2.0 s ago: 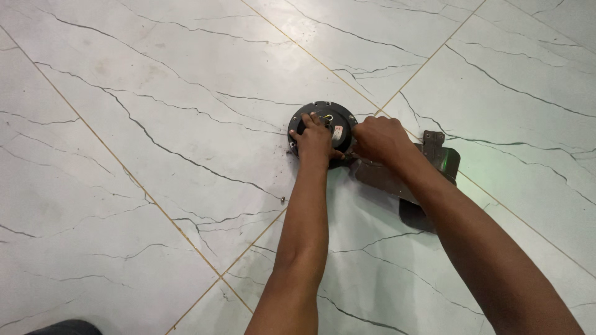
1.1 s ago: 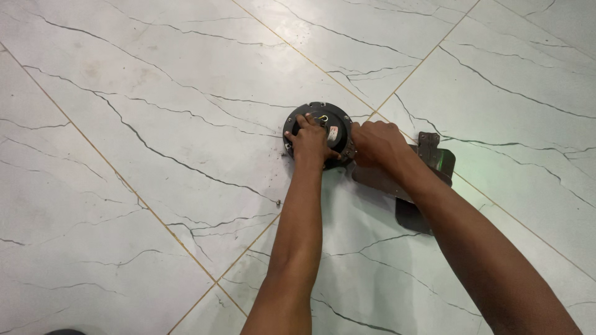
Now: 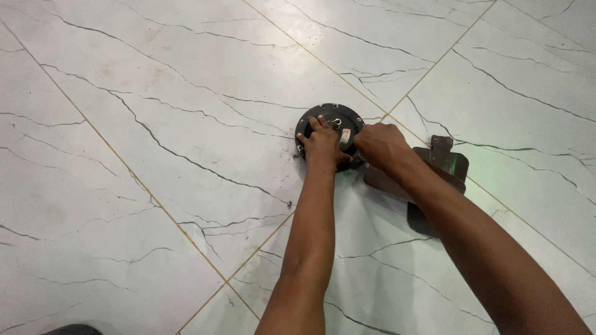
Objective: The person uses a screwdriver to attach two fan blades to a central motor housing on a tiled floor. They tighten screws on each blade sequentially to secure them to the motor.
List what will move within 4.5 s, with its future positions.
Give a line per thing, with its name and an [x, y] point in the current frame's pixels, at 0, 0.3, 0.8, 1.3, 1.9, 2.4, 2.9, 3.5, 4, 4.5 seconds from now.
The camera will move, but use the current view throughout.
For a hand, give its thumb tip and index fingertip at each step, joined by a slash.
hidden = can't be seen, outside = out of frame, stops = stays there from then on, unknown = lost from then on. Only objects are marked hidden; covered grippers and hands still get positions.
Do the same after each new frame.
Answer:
left hand: [351, 162]/[317, 116] [350, 163]/[320, 115] [346, 164]/[321, 115] [336, 147]/[321, 113] [352, 163]/[320, 116] [350, 162]/[321, 116] [350, 163]/[321, 117] [351, 163]/[320, 116] [347, 169]/[336, 136] [339, 166]/[333, 130]
right hand: [369, 150]/[370, 151] [372, 165]/[373, 167] [363, 158]/[366, 156] [347, 166]/[356, 157] [367, 147]/[369, 149] [364, 153]/[365, 148] [359, 155]/[365, 149] [370, 158]/[373, 156] [366, 159]/[371, 166] [361, 164]/[372, 172]

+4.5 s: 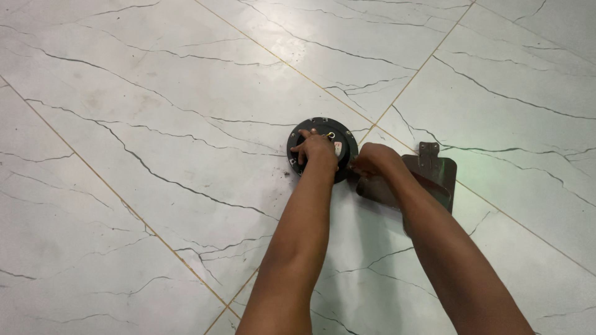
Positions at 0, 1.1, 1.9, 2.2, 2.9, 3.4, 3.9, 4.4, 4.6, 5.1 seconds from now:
dark brown fan blade: [389, 194] [400, 201] [346, 241] [324, 243] [248, 192] [245, 177] [248, 190] [250, 182] stops
dark brown fan blade: [434, 178] [434, 178] [434, 178] [434, 178] [434, 178] [434, 178] [434, 178] [434, 178] [445, 204] [458, 187]
clear screwdriver with red cap: hidden hidden [334, 168] [365, 155] [365, 173] [362, 192] [345, 201] [397, 159] [417, 157] [441, 168]
left hand: [333, 172]/[325, 137] [322, 170]/[323, 138] [316, 163]/[321, 129] [337, 159]/[325, 133] [332, 148]/[339, 132] [343, 145]/[342, 141] [341, 146]/[339, 143] [354, 126]/[355, 103] [400, 143]/[409, 135] [430, 180]/[410, 164]
right hand: [355, 169]/[367, 176] [313, 197]/[320, 194] [341, 184]/[339, 180] [366, 169]/[367, 166] [370, 187]/[367, 183] [363, 211]/[360, 205] [345, 217]/[344, 212] [396, 166]/[398, 167] [413, 164]/[418, 162] [427, 176]/[451, 176]

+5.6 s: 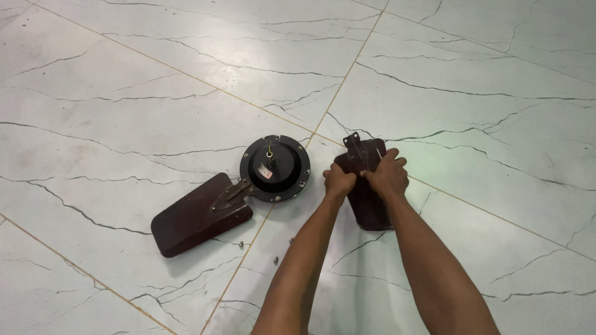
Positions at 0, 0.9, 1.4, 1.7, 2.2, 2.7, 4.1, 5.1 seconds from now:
dark brown fan blade: [201, 214] [185, 198] [181, 195] [180, 212] [167, 234] stops
dark brown fan blade: [367, 186] [349, 188] [348, 199] [347, 206] [345, 209] stops
clear screwdriver with red cap: [379, 154] [317, 179] [320, 187] [323, 189] [318, 190] [316, 193] [313, 196] [312, 197]
left hand: [354, 176]/[338, 166] [315, 181]/[307, 166] [310, 188]/[309, 173] [298, 175]/[299, 170] [294, 174]/[296, 172] [292, 174]/[294, 168] stops
right hand: [362, 172]/[390, 156] [321, 208]/[311, 160] [324, 225]/[320, 169] [318, 220]/[325, 169] [315, 227]/[324, 177] [308, 226]/[321, 175] [309, 227]/[314, 178] [307, 228]/[314, 175]

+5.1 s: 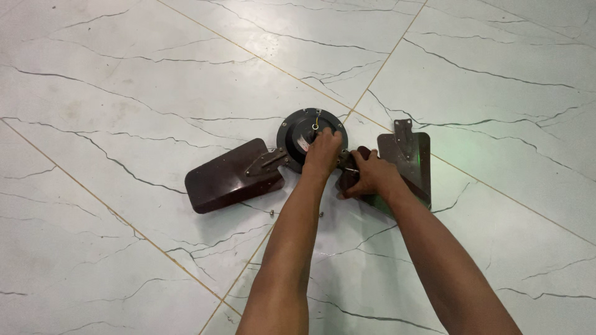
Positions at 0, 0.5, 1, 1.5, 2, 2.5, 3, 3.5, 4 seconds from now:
clear screwdriver with red cap: [353, 170] [346, 164] [383, 292] stops
small metal screw: [321, 214] [321, 214] [321, 214] [337, 184] [353, 153] [347, 153] [351, 149] hidden hidden
right hand: [344, 201]/[354, 150] [343, 182]/[356, 172] [338, 214]/[347, 209] [317, 215]/[312, 210] [355, 156]/[354, 147] [350, 154]/[349, 148] [355, 150]/[353, 143] [358, 154]/[356, 152] [356, 151]/[354, 149]

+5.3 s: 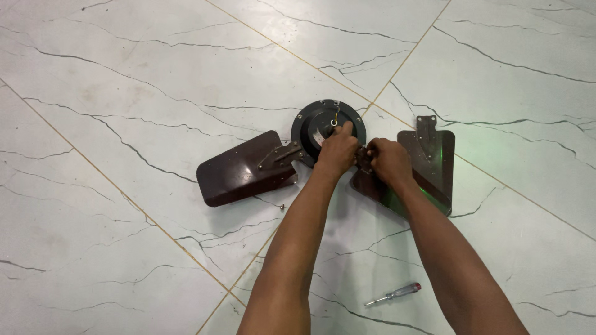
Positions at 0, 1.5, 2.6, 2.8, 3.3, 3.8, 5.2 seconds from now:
right hand: [372, 152]/[370, 149] [374, 156]/[370, 147] [374, 155]/[368, 143] [374, 155]/[368, 144] [378, 142]/[375, 147] [357, 169]/[370, 158] [353, 171]/[370, 161]

